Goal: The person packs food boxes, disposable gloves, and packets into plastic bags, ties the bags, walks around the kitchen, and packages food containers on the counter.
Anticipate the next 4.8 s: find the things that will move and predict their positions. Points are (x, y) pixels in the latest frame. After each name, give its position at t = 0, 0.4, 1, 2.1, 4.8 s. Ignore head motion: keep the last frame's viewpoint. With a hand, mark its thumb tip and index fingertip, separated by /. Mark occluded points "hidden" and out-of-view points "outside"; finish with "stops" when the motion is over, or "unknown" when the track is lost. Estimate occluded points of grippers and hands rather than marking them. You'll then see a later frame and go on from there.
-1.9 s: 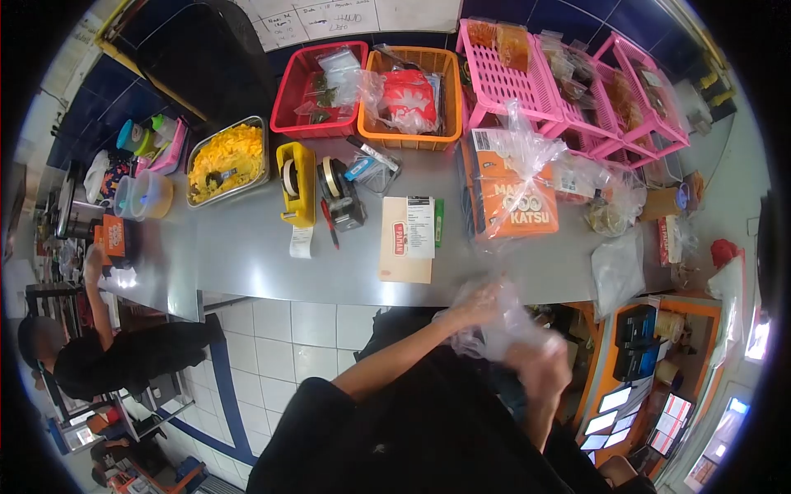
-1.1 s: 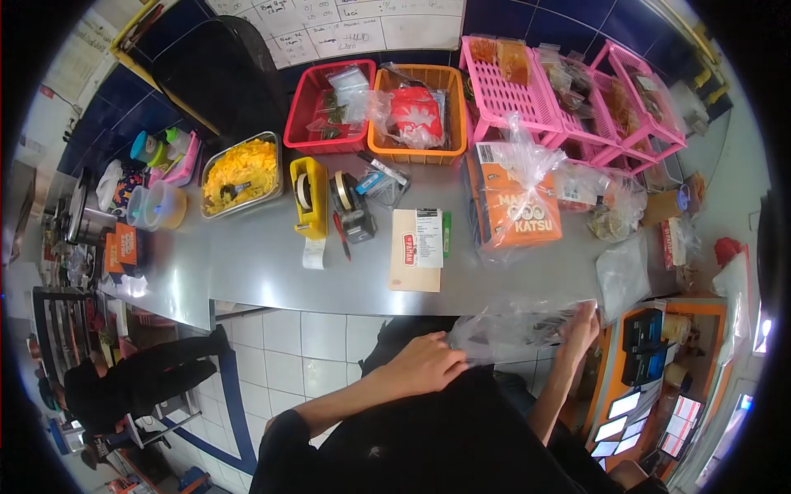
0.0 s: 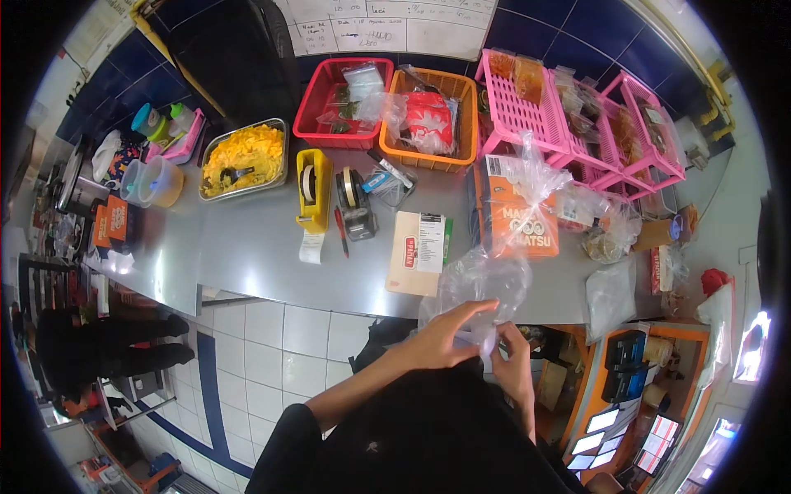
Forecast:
clear plastic bag: (480, 294) (480, 311) (489, 322) (538, 306) hidden
cream and red food box with label: (417, 253) (417, 253) (417, 253) (495, 372) hidden
left hand: (487, 338)/(485, 322) (463, 309)/(454, 302) (476, 349)/(474, 346) (491, 397)/(488, 312) outside/(193, 493)
right hand: (491, 344)/(492, 334) (523, 327)/(522, 325) (517, 296)/(525, 273) (567, 305)/(563, 307) unknown

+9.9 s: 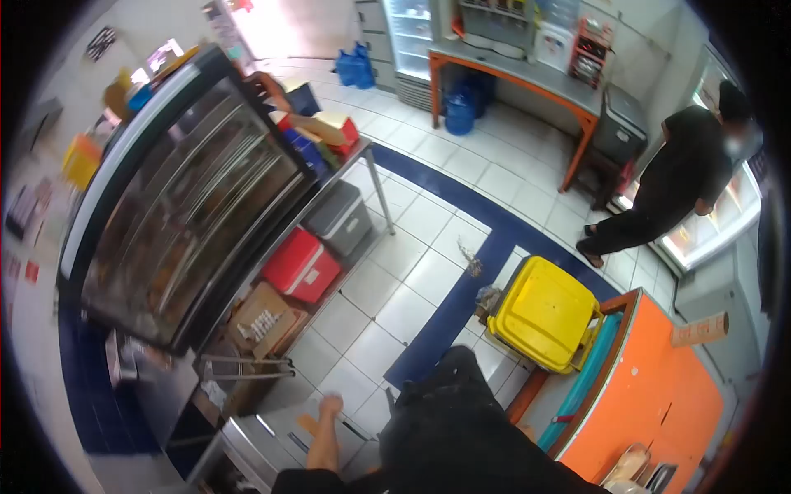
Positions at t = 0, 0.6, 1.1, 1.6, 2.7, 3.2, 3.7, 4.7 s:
left hand: (342, 396)/(339, 399) (420, 193)/(421, 196) unknown
right hand: (514, 424)/(511, 427) (483, 197)/(482, 200) unknown

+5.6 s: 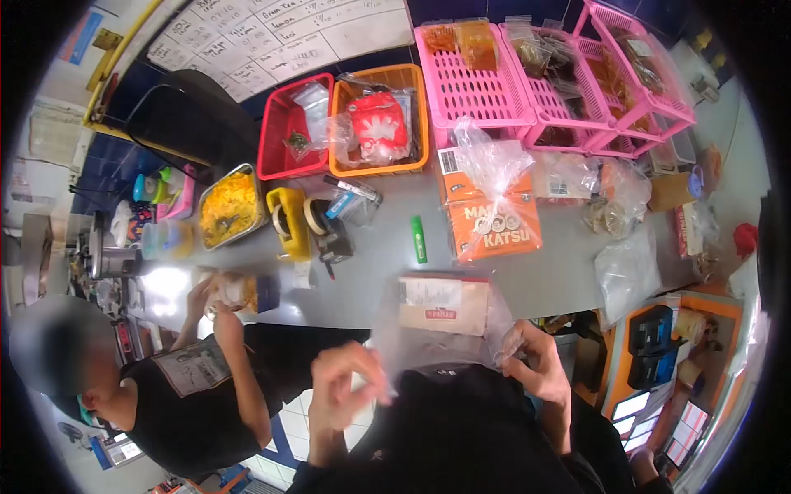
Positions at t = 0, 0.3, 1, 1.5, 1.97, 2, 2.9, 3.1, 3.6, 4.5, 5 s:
clear plastic bag: (440, 336) (441, 340) (450, 301) (460, 334) (598, 305) (600, 307) (403, 322) (430, 328) (478, 331) (532, 332) (499, 346)
cream and red food box with label: (442, 305) (437, 310) (439, 284) (448, 309) (529, 308) (531, 309) (393, 306) (427, 306) (469, 317) (518, 327) (500, 341)
left hand: (382, 390)/(382, 383) (456, 453)/(475, 442) (413, 412)/(447, 389) (385, 260)/(397, 247) (462, 229)/(521, 233) (463, 229)/(523, 232) (333, 162)/(325, 156) (332, 131)/(328, 130) (514, 358)/(523, 341) (488, 335)/(483, 312) (483, 414)/(501, 383)
right hand: (504, 360)/(507, 353) (498, 361)/(503, 359) (520, 351)/(514, 336) (530, 334)/(524, 308) (726, 304)/(731, 278) (727, 308)/(733, 285) (503, 338)/(503, 334) (530, 361)/(522, 354) (528, 333)/(543, 315) (605, 333)/(595, 334) (461, 373)/(461, 350)

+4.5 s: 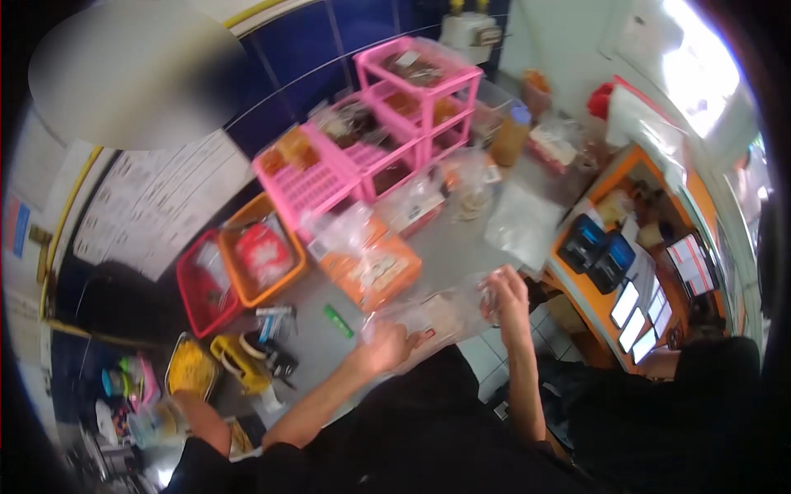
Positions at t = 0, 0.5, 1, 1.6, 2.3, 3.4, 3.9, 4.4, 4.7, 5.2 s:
clear plastic bag: (439, 319) (397, 336) (427, 339) (402, 335) (513, 348) (372, 362) (377, 359) (382, 351) stops
cream and red food box with label: (426, 324) (397, 333) (409, 332) (420, 329) (507, 342) (357, 350) (366, 358) (373, 354) stops
left hand: (421, 349)/(407, 336) (422, 392)/(415, 360) (419, 348)/(413, 334) (443, 333)/(415, 330) (503, 342)/(504, 327) (359, 381)/(352, 369) (275, 324)/(275, 322) (267, 321)/(268, 322) (271, 317)/(274, 319) (319, 353)/(317, 351)
right hand: (496, 273)/(491, 281) (402, 382)/(388, 365) (467, 350)/(455, 298) (413, 341)/(408, 330) (449, 352)/(449, 348) (378, 365)/(380, 359) (385, 363)/(382, 357) (390, 358)/(387, 354) (392, 356)/(391, 352) (398, 354)/(389, 350)

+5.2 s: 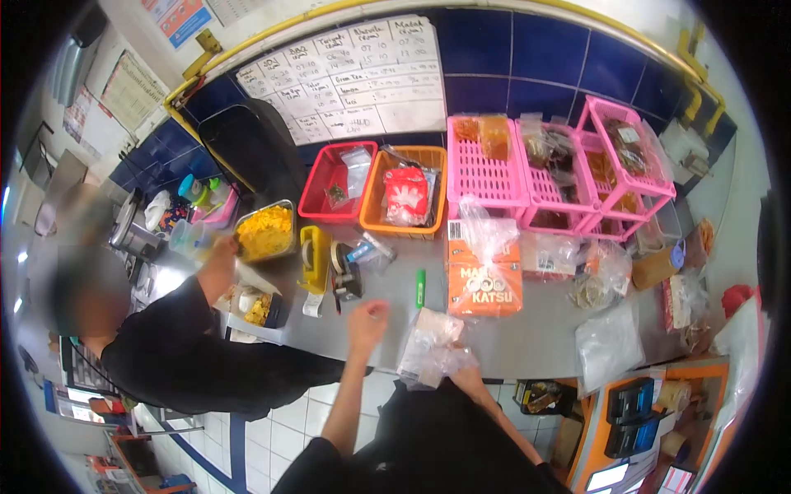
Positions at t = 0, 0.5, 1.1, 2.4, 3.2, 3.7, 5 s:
clear plastic bag: (435, 351) (443, 345) (420, 331) stops
left hand: (388, 308)/(388, 305) (434, 358)/(435, 352) (423, 347)/(421, 348) (419, 353)/(419, 352) stops
right hand: (441, 360)/(439, 350) (443, 356)/(445, 350) (430, 347)/(436, 339) stops

